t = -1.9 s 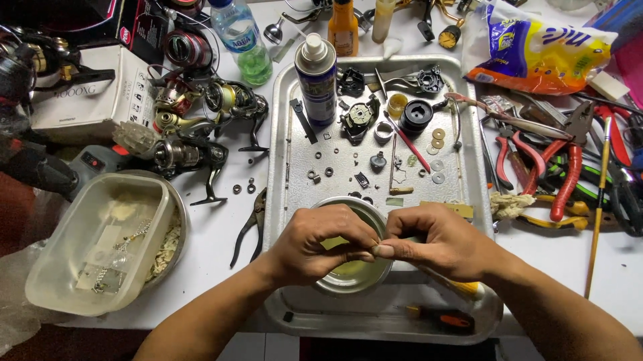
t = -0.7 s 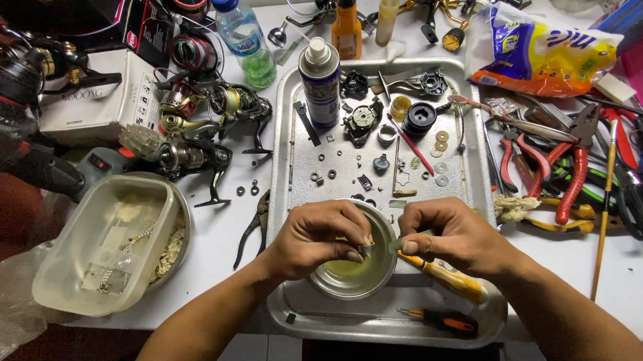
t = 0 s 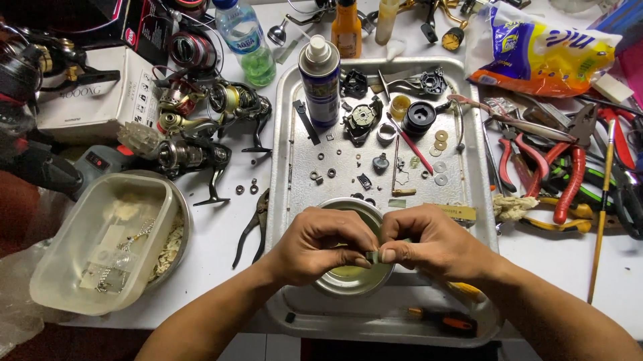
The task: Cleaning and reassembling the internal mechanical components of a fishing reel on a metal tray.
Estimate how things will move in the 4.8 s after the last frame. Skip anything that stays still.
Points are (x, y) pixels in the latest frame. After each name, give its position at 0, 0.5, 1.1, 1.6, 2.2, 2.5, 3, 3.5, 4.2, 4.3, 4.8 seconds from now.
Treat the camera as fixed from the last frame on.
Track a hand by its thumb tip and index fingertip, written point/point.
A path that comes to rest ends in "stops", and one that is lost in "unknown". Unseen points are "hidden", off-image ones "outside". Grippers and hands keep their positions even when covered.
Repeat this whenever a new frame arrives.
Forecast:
small metal ring bearing: (371, 257) (370, 256) (367, 265) (370, 265) (374, 267) (375, 266) (376, 268) (374, 266) (370, 269) (359, 249) (354, 241)
green sandpaper strip: (378, 256) (381, 253) (383, 258) (383, 260) (381, 264) (381, 263) (382, 265) (384, 262) (382, 257) (387, 250) (388, 244)
left hand: (372, 258)/(376, 251) (370, 260)/(372, 255) (375, 262)/(381, 258) (378, 262)/(384, 261) (378, 264)/(379, 265) (378, 265)/(382, 266) (379, 267)/(382, 267) (378, 261)/(381, 261) (375, 272)/(375, 270) (364, 256)/(361, 251) (353, 248)/(352, 240)
right hand: (375, 250)/(391, 258) (375, 250)/(389, 258) (374, 259)/(391, 265) (375, 263)/(392, 264) (378, 263)/(393, 262) (379, 262)/(394, 261) (378, 264)/(395, 263) (377, 263)/(392, 265) (378, 254)/(397, 255) (385, 251)/(404, 256) (392, 242)/(402, 252)

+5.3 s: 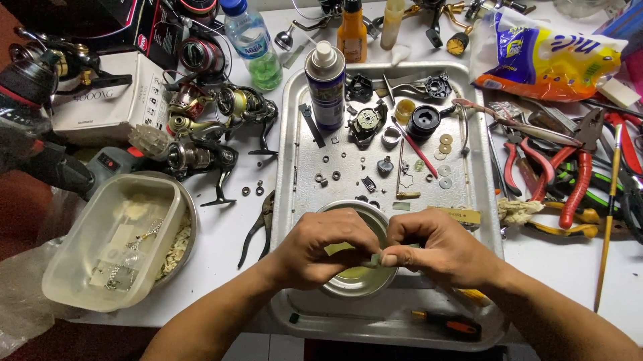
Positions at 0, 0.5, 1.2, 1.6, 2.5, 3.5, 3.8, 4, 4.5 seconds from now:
small metal ring bearing: (373, 261) (374, 250) (382, 255) (384, 252) (380, 254) (369, 249) (372, 249) (367, 252) (379, 242)
green sandpaper strip: (383, 257) (394, 245) (410, 253) (411, 251) (408, 248) (396, 242) (398, 242) (395, 244) (414, 231)
left hand: (375, 257)/(383, 255) (372, 254)/(377, 249) (380, 254)/(387, 250) (380, 261)/(381, 249) (379, 259)/(380, 253) (377, 249)/(379, 245) stops
right hand: (378, 252)/(396, 260) (398, 246)/(406, 257) (387, 253)/(398, 262) (388, 253)/(403, 259) (378, 253)/(396, 261) (379, 245)/(398, 256) (382, 241)/(403, 252) (375, 250)/(401, 258) (393, 231)/(414, 245)

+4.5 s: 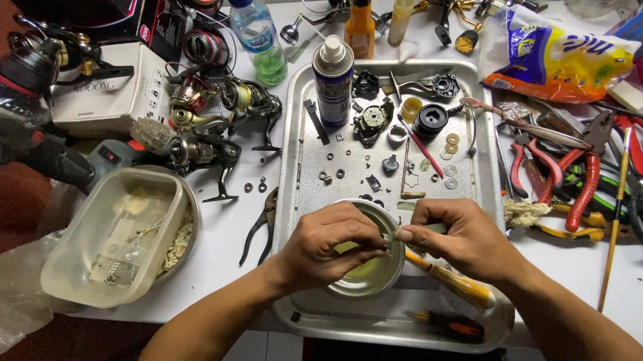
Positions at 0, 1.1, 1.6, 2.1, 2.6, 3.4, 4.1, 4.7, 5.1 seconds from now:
green sandpaper strip: (420, 231) (410, 234) (392, 246) (395, 228) (414, 244) (415, 245) (416, 245) (408, 244) (407, 245)
right hand: (399, 230)/(420, 245) (405, 234)/(422, 247) (403, 252)/(405, 258) (405, 235)/(396, 234) (393, 246)/(398, 254) (393, 250)/(407, 256) (396, 249)/(410, 257) (395, 247)/(404, 257) (396, 246)/(403, 257)

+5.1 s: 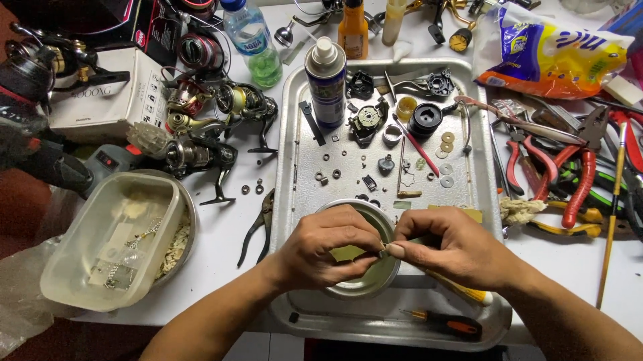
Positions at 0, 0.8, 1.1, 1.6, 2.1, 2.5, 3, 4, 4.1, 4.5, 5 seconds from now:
right hand: (391, 246)/(398, 257) (385, 252)/(396, 265) (387, 253)/(400, 264) (391, 253)/(403, 265) (393, 254)/(407, 266) (385, 261)/(403, 271) (388, 252)/(405, 265) (387, 252)/(404, 264) (395, 239)/(409, 253) (394, 251)/(407, 265) (391, 239)/(403, 251)

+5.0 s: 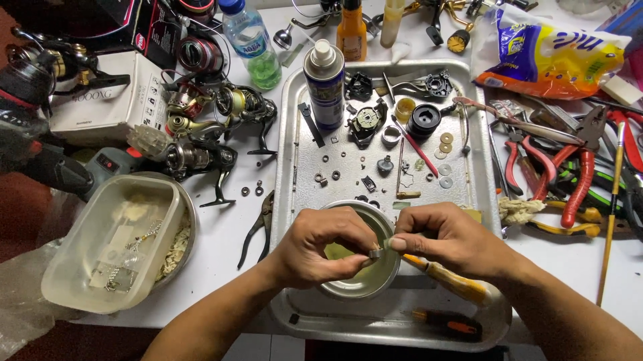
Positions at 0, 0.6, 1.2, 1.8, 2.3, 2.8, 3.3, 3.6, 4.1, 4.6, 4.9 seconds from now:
green sandpaper strip: (394, 243) (381, 257) (388, 244) (387, 246) (403, 248) (404, 247) (394, 247) (405, 250) stops
left hand: (373, 258)/(378, 254) (367, 266)/(372, 257) (371, 250)/(362, 236) (372, 248)/(374, 235) (377, 254)/(379, 245) (376, 251)/(378, 245) (378, 253)/(375, 244) (381, 257)/(378, 251) (381, 259)/(382, 252) stops
right hand: (390, 239)/(403, 252) (385, 269)/(376, 246) (383, 261)/(378, 235) (388, 253)/(390, 259) (389, 248)/(397, 257) (387, 247)/(399, 257) (393, 247)/(403, 258) (388, 250)/(401, 263) (390, 254)/(406, 264) (385, 252)/(395, 262) (385, 250)/(397, 260)

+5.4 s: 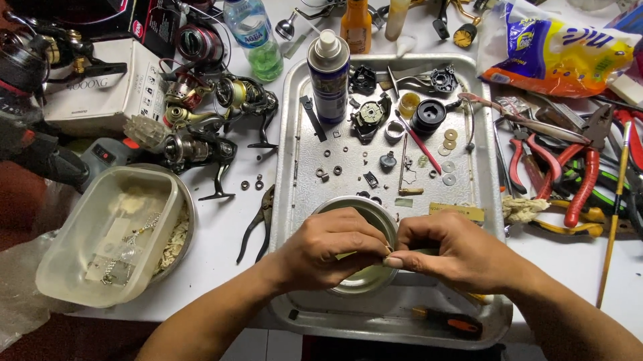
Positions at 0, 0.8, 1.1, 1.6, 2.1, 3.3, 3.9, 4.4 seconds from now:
small metal ring bearing: (387, 257) (386, 258) (385, 256) (381, 250) (386, 275) (382, 248) (382, 247) (375, 234)
green sandpaper strip: (412, 253) (409, 249) (403, 246) (405, 246) (416, 257) (386, 238) (381, 239) (394, 218)
left hand: (387, 254)/(394, 257) (383, 253)/(392, 256) (382, 255)/(388, 255) (381, 258)/(380, 253) (385, 277)/(388, 270) (383, 265)/(379, 250) (384, 262)/(379, 247) (375, 248)/(373, 239)
right hand: (389, 260)/(404, 266) (390, 257)/(408, 263) (394, 248)/(410, 257) (394, 248)/(406, 259) (390, 282)/(409, 268) (398, 243)/(393, 243) (391, 248)/(396, 251) (407, 230)/(404, 219)

